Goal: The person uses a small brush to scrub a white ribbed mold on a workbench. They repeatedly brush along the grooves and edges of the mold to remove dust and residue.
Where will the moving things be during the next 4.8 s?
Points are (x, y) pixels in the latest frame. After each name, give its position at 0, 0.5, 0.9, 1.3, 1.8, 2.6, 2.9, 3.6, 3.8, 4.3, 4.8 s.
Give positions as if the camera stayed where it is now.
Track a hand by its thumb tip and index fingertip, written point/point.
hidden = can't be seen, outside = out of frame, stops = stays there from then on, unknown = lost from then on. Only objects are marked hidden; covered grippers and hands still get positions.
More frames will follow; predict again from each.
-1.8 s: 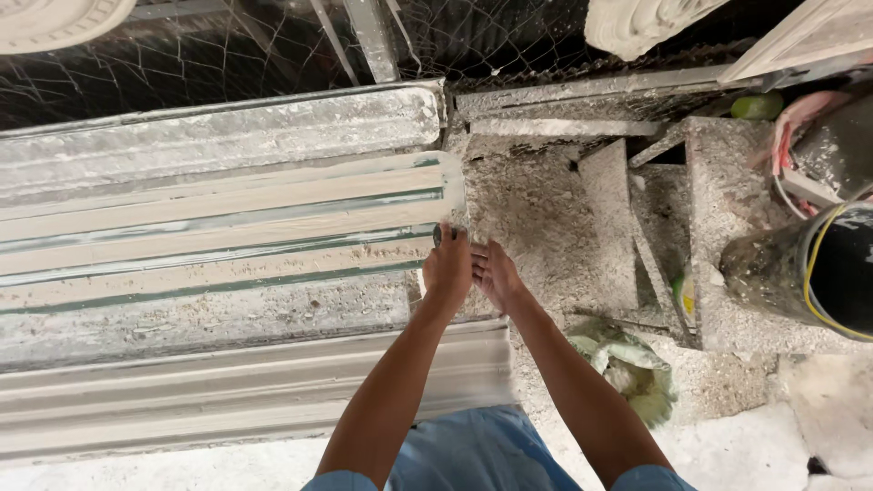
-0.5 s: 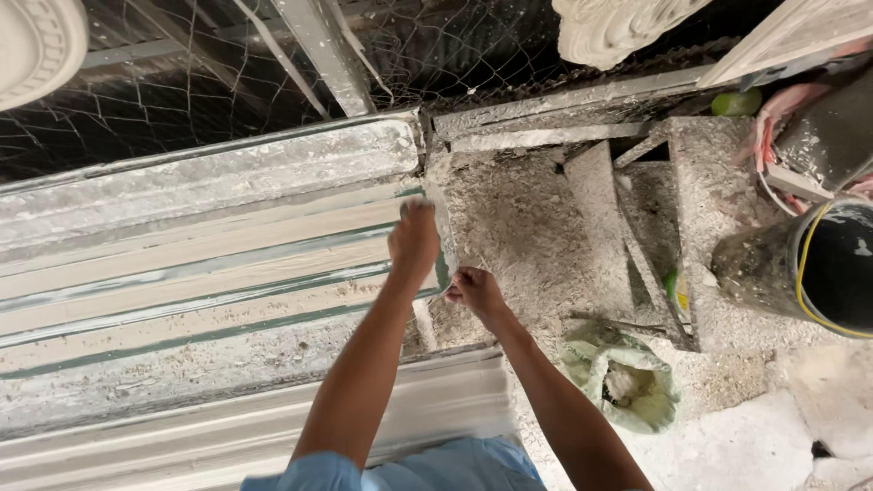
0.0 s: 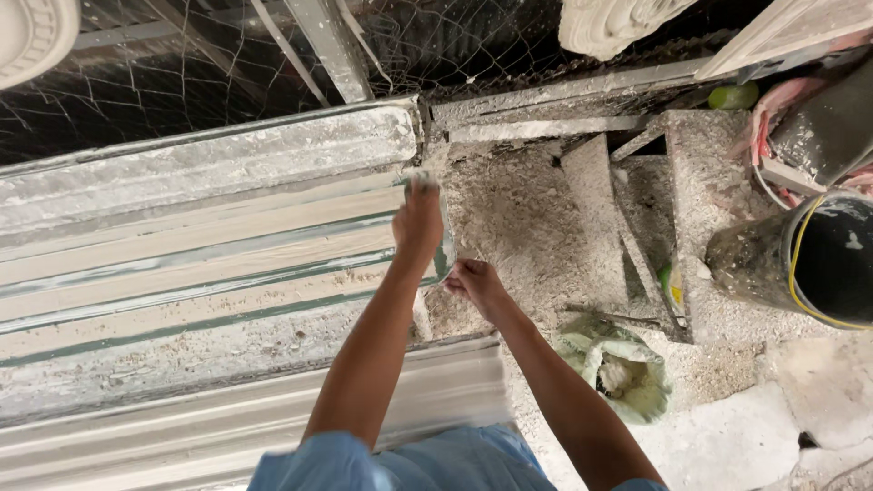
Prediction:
putty knife with purple handle: (416, 195) (438, 229) (431, 216) (426, 211) (409, 194) (484, 253) (483, 273) (440, 196) (460, 234) (451, 285) outside
left hand: (433, 206)/(433, 200) (448, 248)/(447, 234) (440, 240)/(442, 227) (440, 228)/(441, 218) (426, 201)/(423, 192) (487, 253)/(490, 241) (356, 220)/(350, 208) (339, 226)/(329, 204) (324, 234)/(316, 212) (311, 235)/(316, 229) outside
right hand: (457, 268)/(450, 270) (484, 254)/(472, 252) (481, 258)/(479, 261) (478, 267)/(476, 258) (486, 272)/(481, 263) (498, 266)/(468, 274) (481, 288)/(483, 273) (434, 199)/(436, 180) (456, 237)/(456, 225) (449, 299)/(455, 303) outside

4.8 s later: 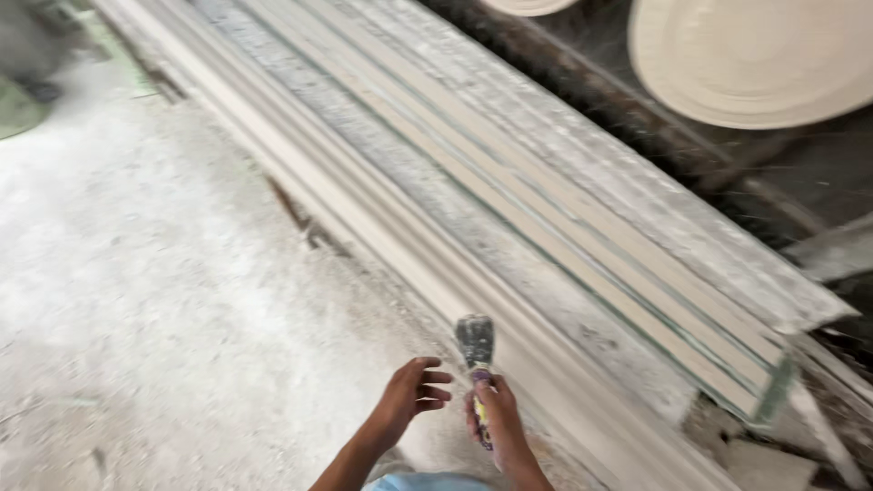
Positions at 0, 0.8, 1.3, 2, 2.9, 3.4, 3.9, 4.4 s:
putty knife with purple handle: (479, 371) (210, 235) (127, 131) outside outside outside outside outside
left hand: (420, 361)/(440, 364) (114, 253)/(128, 251) (90, 162)/(66, 139) outside outside outside outside outside
right hand: (482, 381)/(476, 386) (200, 241)/(206, 257) (124, 137)/(138, 142) outside outside outside outside outside

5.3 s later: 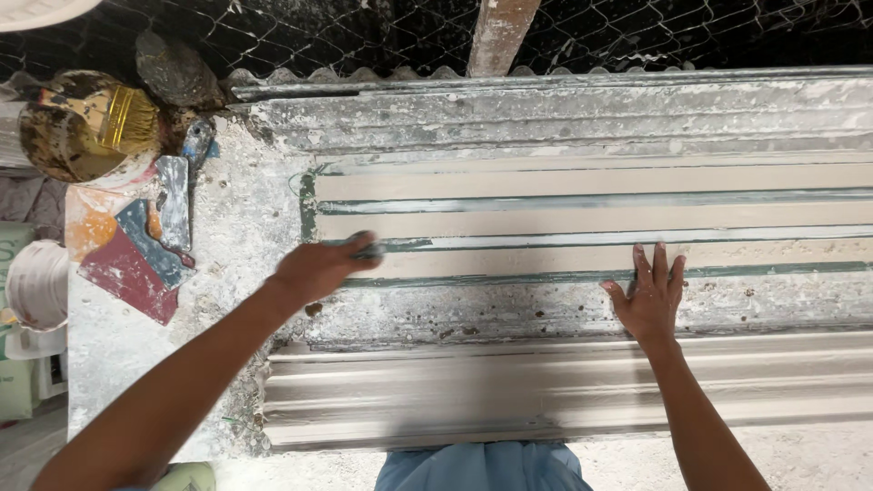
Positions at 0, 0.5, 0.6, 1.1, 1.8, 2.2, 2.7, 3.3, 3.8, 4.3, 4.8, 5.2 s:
putty knife with purple handle: (355, 251) (394, 245) (448, 242) (469, 241) (523, 254) (532, 248) (510, 255) (610, 250) (622, 256) (633, 263) (661, 257) (775, 260)
left hand: (340, 264)/(379, 265) (387, 259)/(415, 259) (440, 262)/(465, 264) (464, 262)/(489, 264) (518, 268)/(540, 270) (540, 270)/(547, 270) (503, 270)/(538, 266) (620, 271)/(632, 268) (619, 273)/(639, 275) (629, 279)/(648, 279) (655, 276)/(679, 277) (782, 277)/(779, 275)
right hand: (603, 285)/(637, 250) (604, 287)/(639, 252) (603, 288)/(640, 251) (599, 294)/(638, 250) (607, 298)/(641, 254) (619, 295)/(653, 253) (729, 294)/(733, 294) (759, 286)/(779, 250) (762, 287)/(777, 258) (772, 292)/(794, 258) (771, 293)/(832, 257) (780, 299)/(831, 261)

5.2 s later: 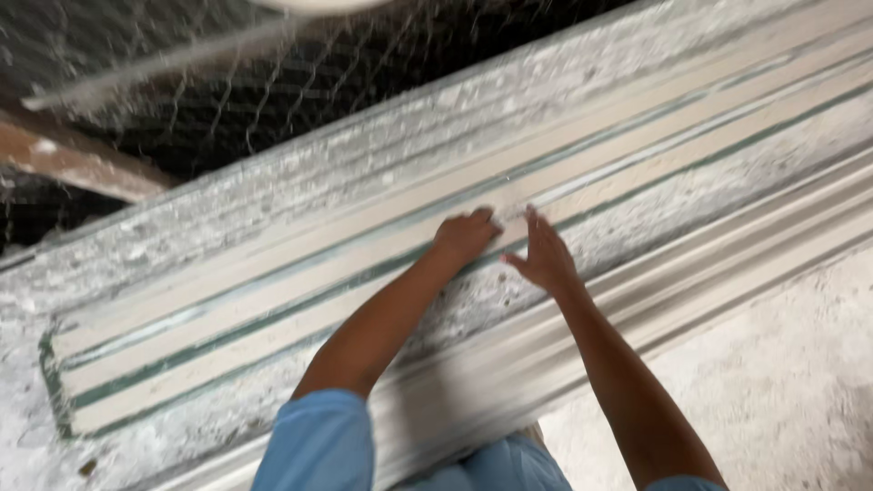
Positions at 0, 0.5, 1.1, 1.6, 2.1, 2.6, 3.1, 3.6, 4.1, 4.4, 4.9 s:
putty knife with purple handle: (484, 222) (486, 220) (493, 222) (452, 245) (534, 210) (617, 164) (575, 189) (571, 202) (543, 219) (628, 177) (681, 153)
left hand: (492, 236)/(498, 233) (475, 235)/(509, 229) (506, 243)/(520, 230) (444, 266)/(479, 246) (525, 228)/(555, 218) (611, 181)/(624, 180) (564, 207)/(593, 196) (568, 221)/(595, 199) (543, 235)/(554, 216) (625, 191)/(644, 185) (681, 169)/(698, 164)
right hand: (499, 256)/(530, 203) (622, 209)/(640, 167) (635, 192)/(646, 147) (631, 195)/(640, 152) (641, 198)/(647, 155) (641, 197)/(645, 154) (634, 195)/(656, 142) (735, 149)/(741, 109) (739, 148)/(737, 114) (743, 154)/(738, 118) (745, 160)/(746, 122)

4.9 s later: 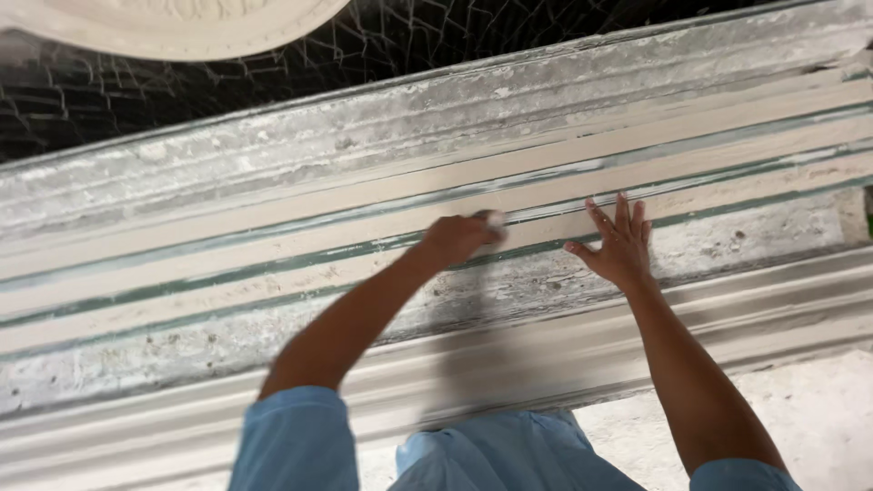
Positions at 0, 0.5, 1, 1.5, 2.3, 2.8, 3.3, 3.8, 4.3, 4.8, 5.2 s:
putty knife with purple handle: (480, 224) (447, 223) (402, 243) (510, 224) (574, 215) (611, 217) (715, 198) (728, 189) (720, 196) (784, 184) (824, 171)
left hand: (475, 242)/(496, 241) (441, 240)/(474, 239) (389, 256)/(432, 253) (492, 238)/(532, 231) (563, 229)/(604, 220) (597, 230)/(639, 222) (725, 213)/(734, 209) (710, 205)/(737, 205) (708, 203)/(734, 207) (777, 192)/(797, 197) (829, 187)/(827, 189)
right hand: (558, 250)/(582, 204) (549, 251)/(578, 205) (545, 250)/(575, 205) (661, 244)/(693, 196) (814, 199)/(840, 164) (819, 212)/(852, 169) (811, 222)/(843, 176) (810, 223)/(845, 176) (836, 207)/(869, 164) (845, 213)/outside (848, 212)/outside

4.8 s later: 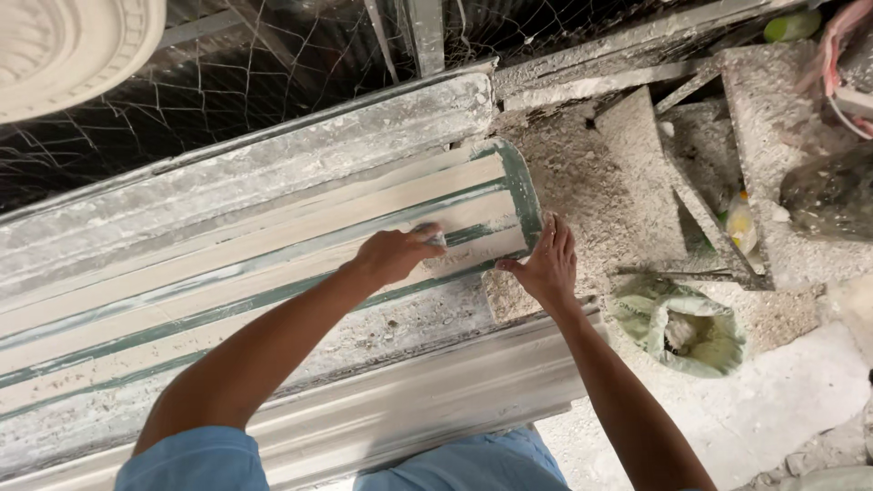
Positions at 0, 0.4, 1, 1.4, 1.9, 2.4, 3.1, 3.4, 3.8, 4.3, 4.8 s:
putty knife with purple handle: (423, 240) (465, 222) (498, 218) (390, 283) outside outside outside outside outside outside outside
left hand: (410, 252)/(442, 253) (465, 243)/(475, 240) (497, 233)/(513, 233) (395, 301)/(392, 256) outside outside outside outside outside outside outside
right hand: (495, 267)/(552, 214) (501, 265)/(560, 222) (505, 263)/(555, 233) (497, 251)/(560, 207) (388, 301)/(394, 293) outside outside outside outside outside outside

